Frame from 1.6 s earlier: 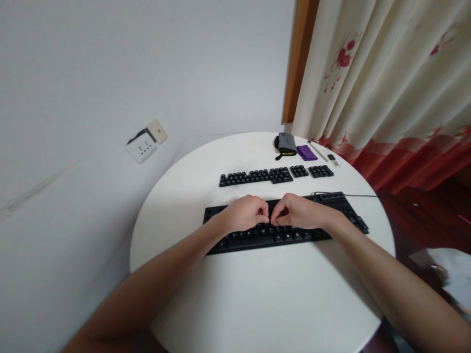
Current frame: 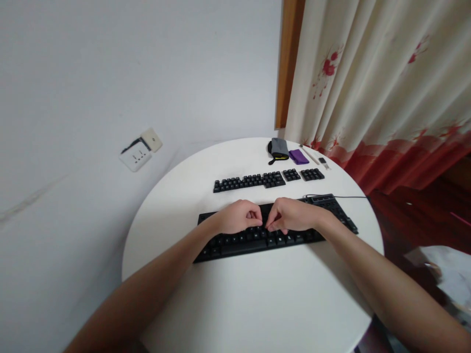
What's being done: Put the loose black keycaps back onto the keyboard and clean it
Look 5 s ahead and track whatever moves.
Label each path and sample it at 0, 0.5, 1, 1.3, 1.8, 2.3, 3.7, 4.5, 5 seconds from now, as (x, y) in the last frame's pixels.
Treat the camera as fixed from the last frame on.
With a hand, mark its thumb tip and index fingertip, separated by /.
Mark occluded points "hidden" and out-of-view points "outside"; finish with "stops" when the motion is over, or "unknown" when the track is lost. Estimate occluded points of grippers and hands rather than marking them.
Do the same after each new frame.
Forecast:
black keyboard: (273, 228) (273, 228) (273, 228) (271, 226) (266, 227) (256, 228) stops
small black keycap: (266, 186) (266, 186) (266, 186) (266, 186) (266, 186) (266, 186) (265, 188) (263, 191) (260, 194)
left hand: (261, 224)/(260, 226) (268, 228)/(260, 225) (273, 224)/(271, 207) (274, 254)/(277, 203) (264, 253)/(269, 203) (259, 253)/(261, 203) (256, 201)/(259, 204) (256, 201)/(260, 203) (258, 205)/(264, 193)
right hand: (269, 231)/(271, 235) (270, 194)/(270, 199) (280, 180)/(278, 185) (287, 175)/(285, 179) (286, 176)/(284, 180) (286, 178)/(281, 178) (272, 194)/(264, 189) (270, 193)/(260, 188) (269, 195)/(259, 194)

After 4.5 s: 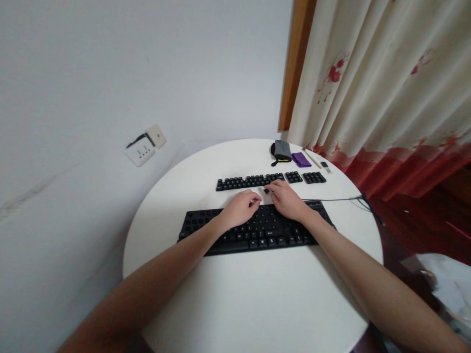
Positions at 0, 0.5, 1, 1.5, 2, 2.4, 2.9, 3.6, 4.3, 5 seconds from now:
small black keycap: (266, 191) (263, 194) (261, 194) (258, 195) (259, 192) (260, 190) (261, 191) (260, 191) (258, 221) (257, 226)
small black keycap: hidden hidden hidden (267, 189) (270, 187) (270, 190) (268, 191) (269, 191) (266, 212) (263, 225)
left hand: (259, 201)/(262, 203) (261, 204)/(267, 193) (260, 202)/(263, 202) (260, 198)/(264, 194) (260, 197)/(264, 182) (261, 193)/(267, 187) (262, 195)/(263, 183) (261, 195)/(263, 183) (258, 226)/(262, 225) (257, 229)/(259, 228)
right hand: (273, 193)/(263, 188) (272, 196)/(262, 194) (270, 194)/(265, 193) (268, 191)/(262, 185) (268, 191)/(268, 187) (266, 194)/(266, 189) (268, 194)/(263, 189) (269, 194)/(265, 187) (269, 214)/(266, 213) (268, 227)/(262, 228)

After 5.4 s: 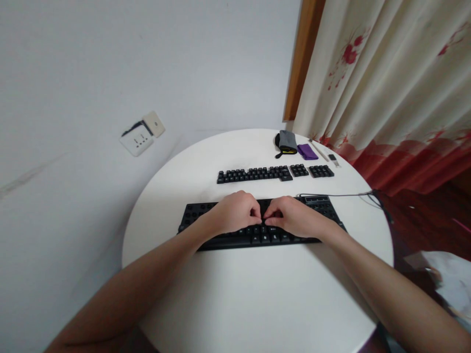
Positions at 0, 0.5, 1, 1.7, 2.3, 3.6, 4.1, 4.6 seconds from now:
wide black keycap: (286, 178) (286, 178) (286, 178) (286, 178) (286, 178) (284, 180) (286, 184) (281, 192)
left hand: (258, 221)/(260, 224) (258, 222)/(259, 225) (258, 222)/(258, 225) (261, 222)/(258, 218) (257, 200)/(262, 202) (256, 191)/(262, 193) (258, 193)/(263, 195) (263, 198)/(268, 199)
right hand: (268, 222)/(265, 226) (269, 221)/(266, 224) (269, 222)/(267, 225) (268, 222)/(267, 222) (273, 198)/(273, 202) (292, 186)/(286, 180) (288, 188)/(286, 183) (284, 194)/(280, 192)

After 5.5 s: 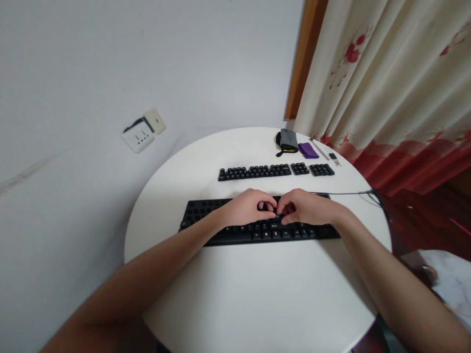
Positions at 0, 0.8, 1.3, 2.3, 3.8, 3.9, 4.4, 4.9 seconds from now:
left hand: (275, 217)/(280, 212) (277, 221)/(281, 222) (273, 224)/(280, 223) (277, 215)/(275, 218) (297, 193)/(295, 185) (305, 182)/(306, 179) (320, 174)/(318, 171) (319, 176)/(317, 177)
right hand: (283, 223)/(279, 217) (284, 217)/(284, 218) (284, 217)/(285, 217) (284, 208)/(285, 210) (339, 165)/(330, 162) (336, 168)/(327, 164) (326, 175)/(317, 170) (324, 177)/(320, 177)

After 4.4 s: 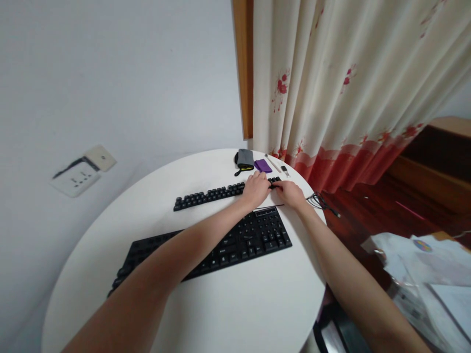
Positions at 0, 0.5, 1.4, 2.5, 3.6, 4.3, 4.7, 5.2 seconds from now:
small black keycap: (269, 185) (270, 189) (264, 231) (265, 234) (265, 235) (264, 234) hidden hidden
small black keycap: hidden (276, 189) (272, 194) (270, 230) (270, 231) (270, 232) (272, 229) hidden
left hand: (272, 189)/(270, 186) (270, 191)/(270, 192) (265, 231)/(266, 237) (267, 235)/(266, 237) (266, 240)/(264, 241) (256, 232)/(266, 234) (259, 231)/(264, 228) (277, 185)/(276, 183)
right hand: (278, 189)/(272, 185) (277, 191)/(275, 191) (273, 193)/(272, 192) (273, 231)/(269, 233) (272, 234)/(269, 238) (275, 233)/(269, 234) (295, 210)/(288, 206) (285, 185)/(281, 179)

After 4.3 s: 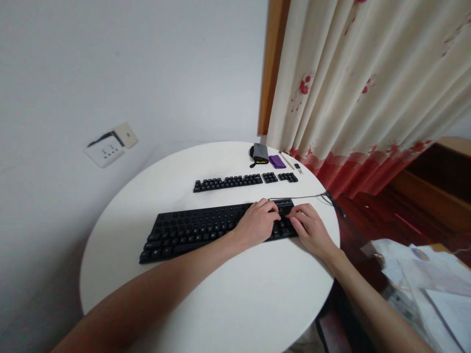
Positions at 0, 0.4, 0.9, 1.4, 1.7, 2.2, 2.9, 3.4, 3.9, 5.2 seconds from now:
small black keycap: hidden hidden hidden hidden (293, 179) (294, 180) (294, 213) (295, 217) (293, 217) hidden
long black keycap: (294, 178) (294, 178) (294, 178) (298, 181) (299, 184) (301, 186) (305, 202) (301, 212) (298, 214) (296, 216)
left hand: (273, 218)/(282, 221) (277, 216)/(281, 214) (292, 179)/(291, 177) (293, 181)/(291, 183) (293, 182)/(292, 182) (295, 183)/(296, 182) (293, 215)/(300, 216) (296, 221)/(298, 219) (291, 222)/(295, 219) (293, 221)/(295, 213)
right hand: (292, 219)/(286, 220) (311, 201)/(305, 197) (299, 180)/(294, 174) (299, 183)/(295, 182) (300, 186)/(297, 186) (301, 188)/(298, 186) (306, 205)/(303, 201) (303, 216)/(298, 209) (301, 216)/(296, 211) (305, 219)/(298, 208)

